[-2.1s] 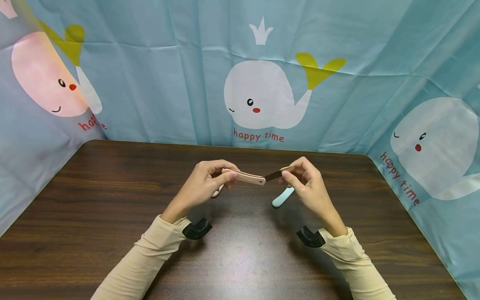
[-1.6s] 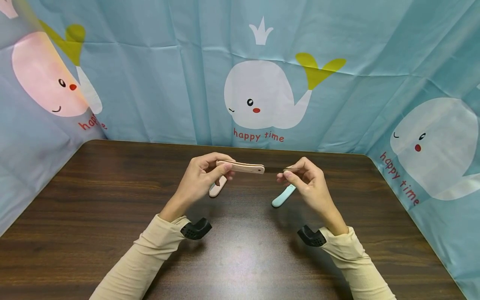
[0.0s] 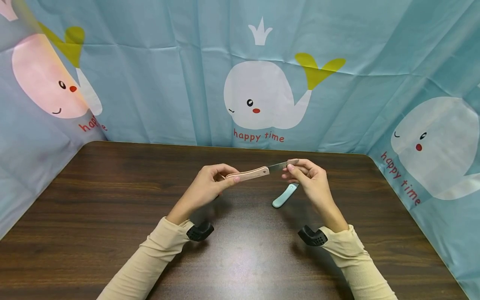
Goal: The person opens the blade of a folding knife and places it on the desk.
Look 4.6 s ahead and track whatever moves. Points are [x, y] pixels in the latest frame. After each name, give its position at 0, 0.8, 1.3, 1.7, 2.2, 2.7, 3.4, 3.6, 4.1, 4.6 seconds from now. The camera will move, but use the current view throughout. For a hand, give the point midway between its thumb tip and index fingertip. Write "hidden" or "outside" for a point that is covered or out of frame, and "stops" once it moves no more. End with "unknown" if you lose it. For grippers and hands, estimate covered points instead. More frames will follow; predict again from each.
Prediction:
pink folding knife: [262, 172] [263, 177] [265, 178] stops
left hand: [235, 179] [239, 192] [243, 195] [246, 196] [248, 197] [247, 194] [230, 187] [224, 185] [213, 187] [208, 191]
right hand: [284, 165] [286, 165] [285, 167] [284, 167] [284, 170] [279, 171] [255, 170] [245, 170] [229, 174] [225, 175]

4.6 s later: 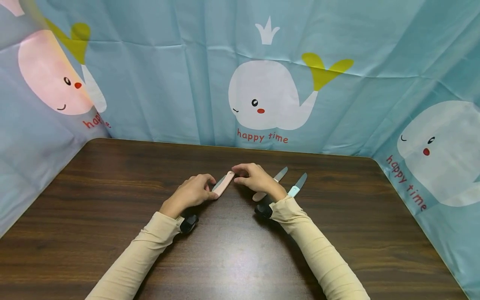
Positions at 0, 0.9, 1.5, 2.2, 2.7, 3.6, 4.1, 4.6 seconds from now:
pink folding knife: [223, 184] [227, 187] [232, 186] [238, 203] [243, 210] [246, 206] [250, 214] [252, 214]
left hand: [211, 191] [212, 197] [214, 192] [222, 204] [228, 212] [233, 200] [237, 208] [236, 209]
right hand: [228, 175] [232, 178] [237, 181] [247, 203] [251, 209] [248, 208] [245, 209] [247, 205]

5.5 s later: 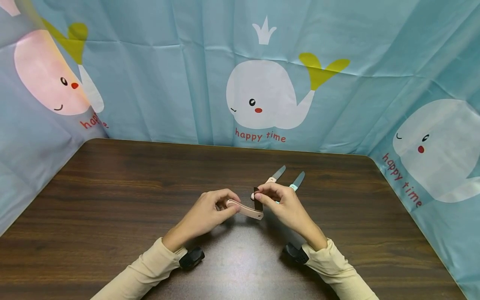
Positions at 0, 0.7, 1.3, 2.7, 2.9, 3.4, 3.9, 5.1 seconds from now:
pink folding knife: [252, 212] [249, 204] [248, 191] [248, 184] [249, 184] [250, 187] [251, 183] [248, 174]
left hand: [236, 207] [228, 203] [223, 192] [221, 183] [221, 184] [225, 193] [226, 195] [227, 190]
right hand: [251, 196] [260, 193] [271, 187] [273, 189] [273, 189] [274, 184] [274, 172] [259, 162]

